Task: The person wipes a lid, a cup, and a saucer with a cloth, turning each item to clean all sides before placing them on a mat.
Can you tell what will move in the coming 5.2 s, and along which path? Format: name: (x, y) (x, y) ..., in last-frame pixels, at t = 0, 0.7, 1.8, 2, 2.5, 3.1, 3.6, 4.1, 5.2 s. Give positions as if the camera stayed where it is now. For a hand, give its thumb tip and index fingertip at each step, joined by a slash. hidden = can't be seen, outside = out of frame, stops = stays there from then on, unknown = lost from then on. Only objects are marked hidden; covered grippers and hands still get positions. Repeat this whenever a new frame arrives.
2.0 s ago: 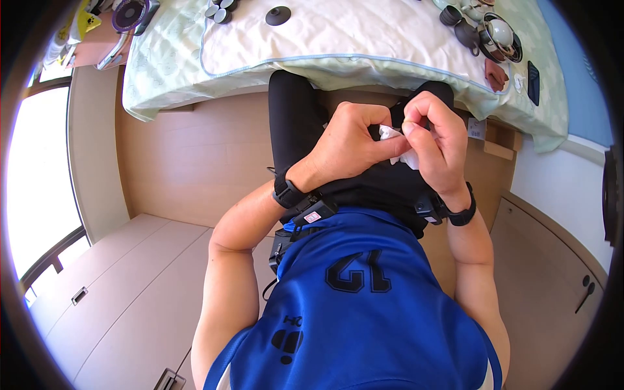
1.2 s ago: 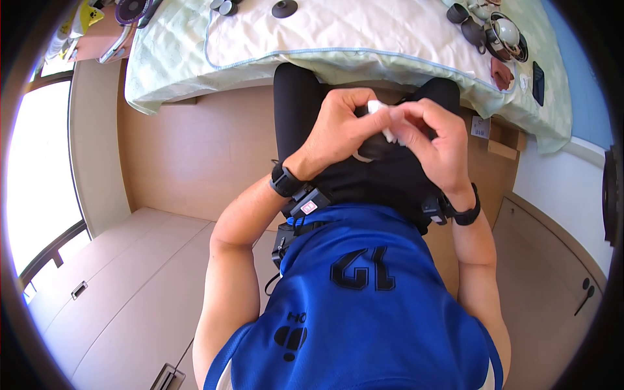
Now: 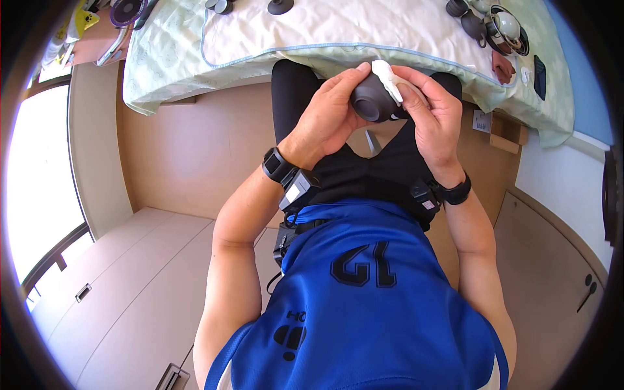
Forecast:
dark tea cup with white interior: (374, 97) (381, 83) (393, 110) (402, 107) (387, 99) (385, 117) (396, 130) (380, 101) (385, 98)
white wiping cloth: (387, 80) (366, 104) (408, 119) (411, 150) (397, 134) (399, 113) (378, 117) (393, 117) (393, 121)
left hand: (358, 64)/(384, 73) (355, 59)/(391, 79) (400, 102)/(401, 85) (423, 144)/(410, 85) (377, 78)/(392, 78) (371, 79)/(396, 108) (390, 94)/(405, 117) (363, 71)/(384, 78) (363, 59)/(388, 71)
right hand: (400, 86)/(393, 68) (389, 120)/(381, 99) (417, 119)/(415, 105) (409, 132)/(397, 131) (405, 132)/(396, 123) (417, 120)/(407, 108) (410, 123)/(396, 101) (404, 115)/(397, 103) (411, 130)/(401, 112)

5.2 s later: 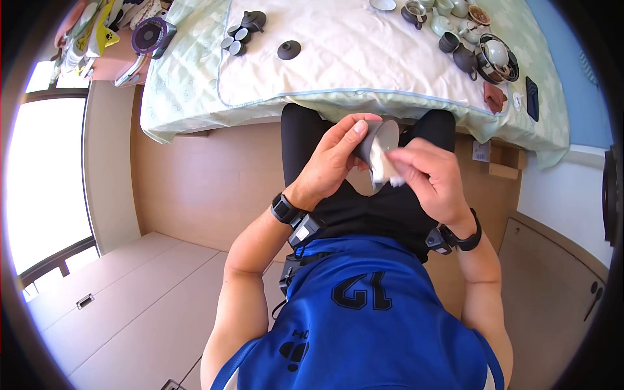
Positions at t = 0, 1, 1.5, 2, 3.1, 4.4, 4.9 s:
dark tea cup with white interior: (377, 143) (382, 144) (376, 166) (378, 156) (371, 148) (382, 155) (383, 147)
white wiping cloth: (383, 164) (394, 147) hidden hidden (408, 147) (404, 166) (402, 163)
left hand: (357, 111)/(380, 119) (375, 130)/(387, 123) (374, 133)/(381, 158) (376, 140)/(384, 137) (356, 130)/(380, 128) (394, 155)/(394, 136) (386, 137)/(393, 123)
right hand: (399, 171)/(390, 156) (391, 162)/(383, 152) (387, 184)/(376, 170) (379, 160)/(376, 159) (396, 151)/(398, 141) (405, 163)/(401, 152) (402, 161)/(398, 152)

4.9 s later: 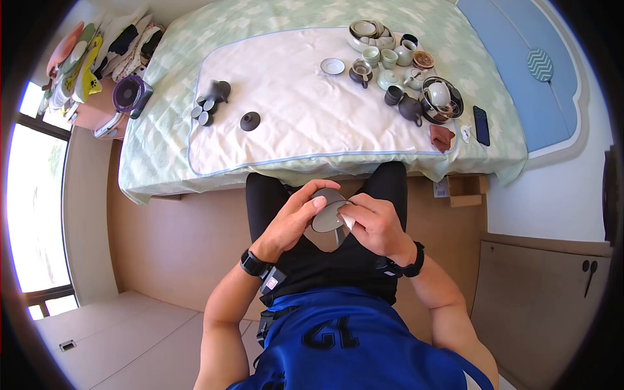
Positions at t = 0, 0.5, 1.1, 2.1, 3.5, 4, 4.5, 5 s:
dark tea cup with white interior: (328, 210) (325, 201) (324, 201) (327, 204) (293, 169) (208, 148) (189, 133) (179, 114)
white wiping cloth: (347, 220) (346, 213) (345, 215) (345, 217) (339, 209) (343, 210) (341, 205) (336, 198)
left hand: (327, 201)/(336, 187) (321, 200)/(331, 176) (326, 212)/(330, 179) (331, 199)/(336, 182) (271, 163)/(297, 163) (205, 155)/(209, 155) (186, 139)/(189, 135) (172, 119)/(178, 118)
right hand: (347, 218)/(341, 212) (337, 214)/(334, 207) (339, 219)/(333, 209) (344, 214)/(338, 208) (333, 202)/(326, 201) (338, 202)/(333, 203) (336, 198)/(332, 200) (332, 189)/(329, 192)

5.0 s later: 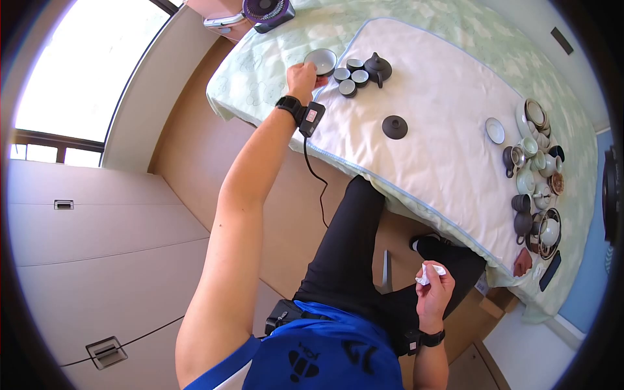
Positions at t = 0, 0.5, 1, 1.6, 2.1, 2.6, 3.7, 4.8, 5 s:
dark tea cup with white interior: (321, 62) (353, 42) (357, 48) stops
dark round lid: (395, 127) (395, 127) (395, 127) (395, 127) (395, 127) (417, 140) (425, 292) (422, 285) (427, 282)
white wiping cloth: (429, 274) (433, 265) (428, 259) (428, 258) (423, 272) (449, 284) (455, 306) (445, 296) (453, 299)
left hand: (312, 65)/(318, 67) (345, 42)/(347, 43) (344, 47)/(345, 48) (345, 47)/(339, 49) (393, 123)/(389, 111) (415, 144)/(409, 132) (419, 309)/(443, 279) (423, 302)/(433, 283) (425, 294)/(436, 274)
right hand: (432, 265)/(426, 263) (434, 256)/(430, 257) (429, 251)/(425, 252) (429, 249)/(425, 250) (423, 265)/(419, 263) (451, 278)/(447, 270) (448, 309)/(458, 300) (447, 299)/(453, 295) (454, 303)/(459, 297)

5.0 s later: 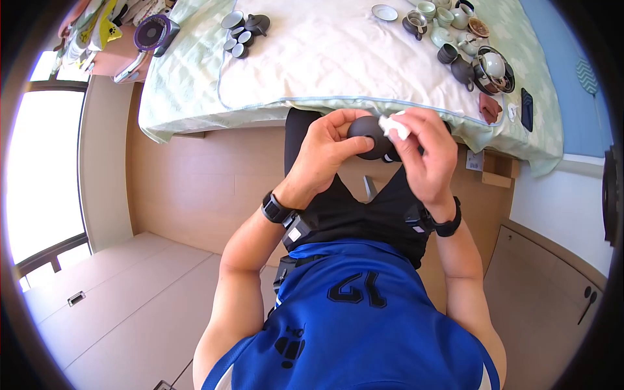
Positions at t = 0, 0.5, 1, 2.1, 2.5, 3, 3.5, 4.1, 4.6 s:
dark round lid: (369, 137) (366, 131) (358, 131) (374, 140) (368, 133) (368, 129) (375, 143) (373, 156) (363, 143)
white wiping cloth: (394, 126) (374, 142) (375, 135) (389, 150) (364, 161) (379, 147) (402, 141) (388, 132) (362, 157)
left hand: (370, 144)/(369, 123) (359, 129)/(367, 108) (350, 128)/(350, 111) (359, 138)/(358, 120) (357, 132)/(360, 118) (359, 131)/(362, 126) (360, 134)/(379, 118) (367, 134)/(393, 142) (354, 118)/(385, 124)
right hand: (399, 130)/(397, 118) (379, 144)/(377, 130) (378, 139)/(378, 126) (392, 155)/(393, 143) (373, 165)/(368, 150) (383, 151)/(382, 138) (402, 142)/(403, 130) (396, 136)/(392, 122) (368, 160)/(365, 149)

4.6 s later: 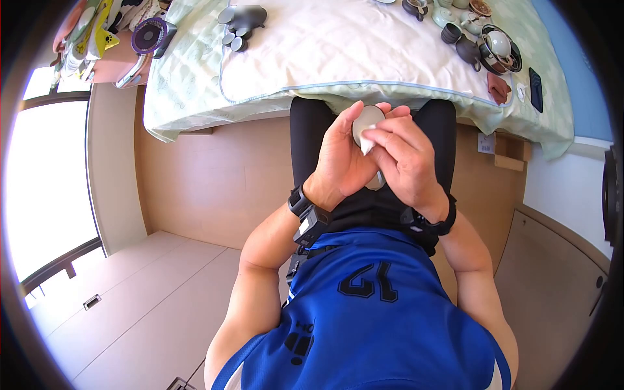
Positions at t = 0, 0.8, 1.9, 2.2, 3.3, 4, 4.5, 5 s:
dark round lid: (369, 127) (372, 133) (381, 139) (371, 130) (229, 11) stops
white wiping cloth: (368, 141) (377, 127) (383, 128) (379, 132) (366, 124) (363, 129) (376, 133) (410, 124)
left hand: (356, 101)/(389, 106) (360, 103)/(389, 113) (365, 129)/(385, 131) (351, 124)/(363, 121) (225, 12)/(225, 8) (226, 5)/outside outside/(360, 2) outside
right hand: (375, 144)/(370, 133) (382, 136)/(380, 125) (390, 135)/(386, 123) (381, 139)/(380, 129) (366, 125)/(366, 121) (365, 131)/(363, 125) (377, 134)/(375, 129) (412, 125)/(411, 122)

